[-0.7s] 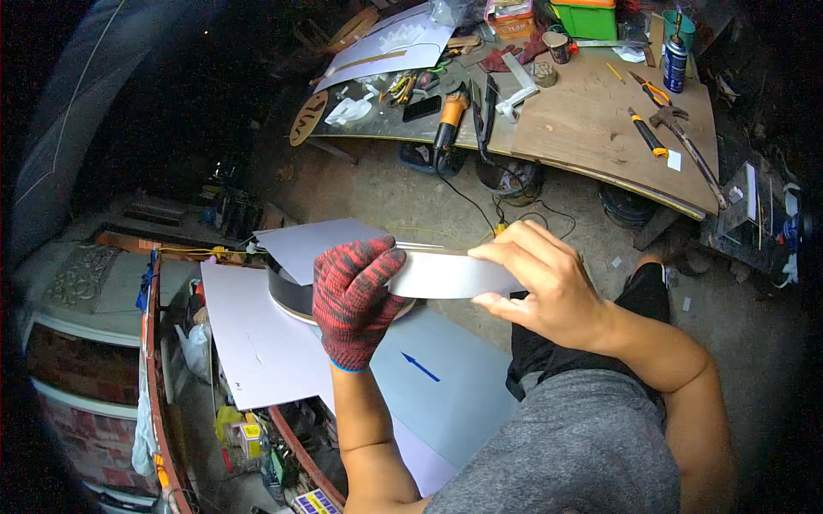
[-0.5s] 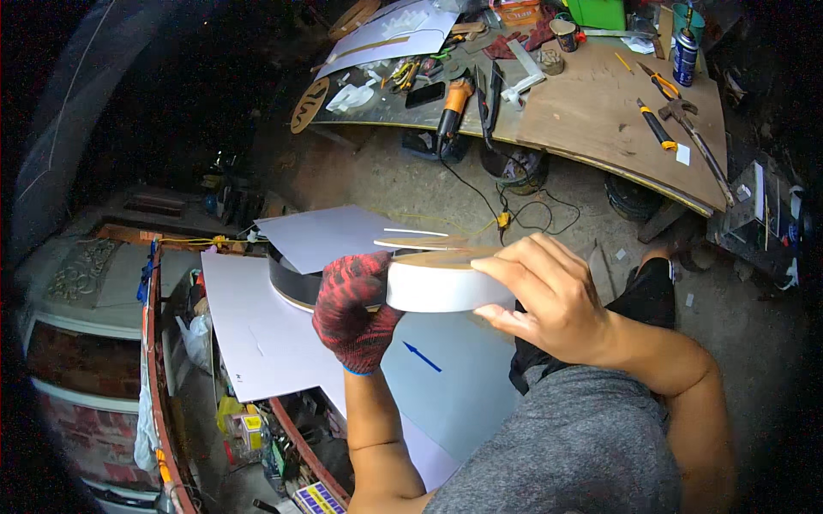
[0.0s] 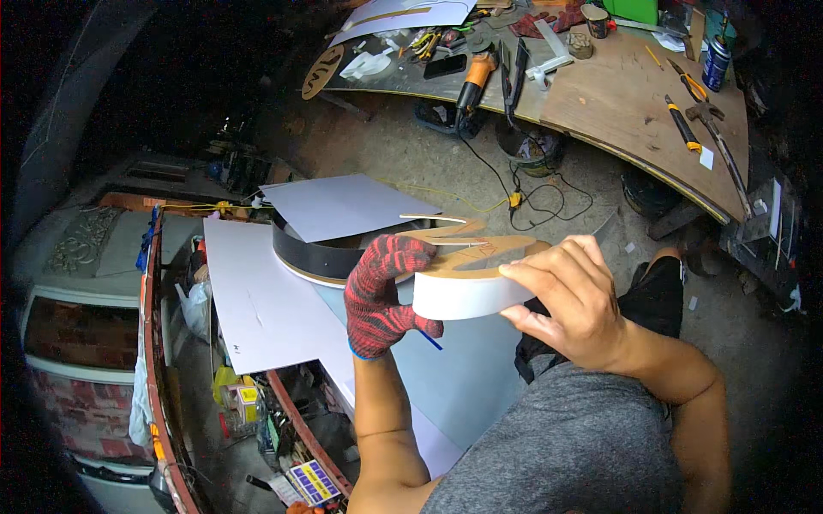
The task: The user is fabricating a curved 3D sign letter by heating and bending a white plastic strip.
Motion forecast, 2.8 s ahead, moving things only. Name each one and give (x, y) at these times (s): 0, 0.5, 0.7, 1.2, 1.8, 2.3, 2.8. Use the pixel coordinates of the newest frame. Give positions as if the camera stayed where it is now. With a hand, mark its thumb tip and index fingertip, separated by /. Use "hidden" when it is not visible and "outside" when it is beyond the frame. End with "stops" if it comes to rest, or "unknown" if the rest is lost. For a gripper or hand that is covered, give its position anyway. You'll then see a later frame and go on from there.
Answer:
sign letter with curved white plastic strip: (473, 280) (480, 279) (479, 280) (490, 278) (538, 252) (556, 261) (565, 258)
left hand: (450, 335)/(423, 260) (464, 328)/(438, 262) (467, 330)/(438, 263) (471, 320)/(444, 253) (510, 292)/(473, 224) (562, 291)/(528, 228) (537, 289)/(537, 213)
right hand: (517, 312)/(516, 271) (523, 307)/(522, 268) (523, 307)/(522, 267) (529, 307)/(532, 266) (570, 285)/(574, 239) (588, 287)/(594, 236) (598, 285)/(602, 234)

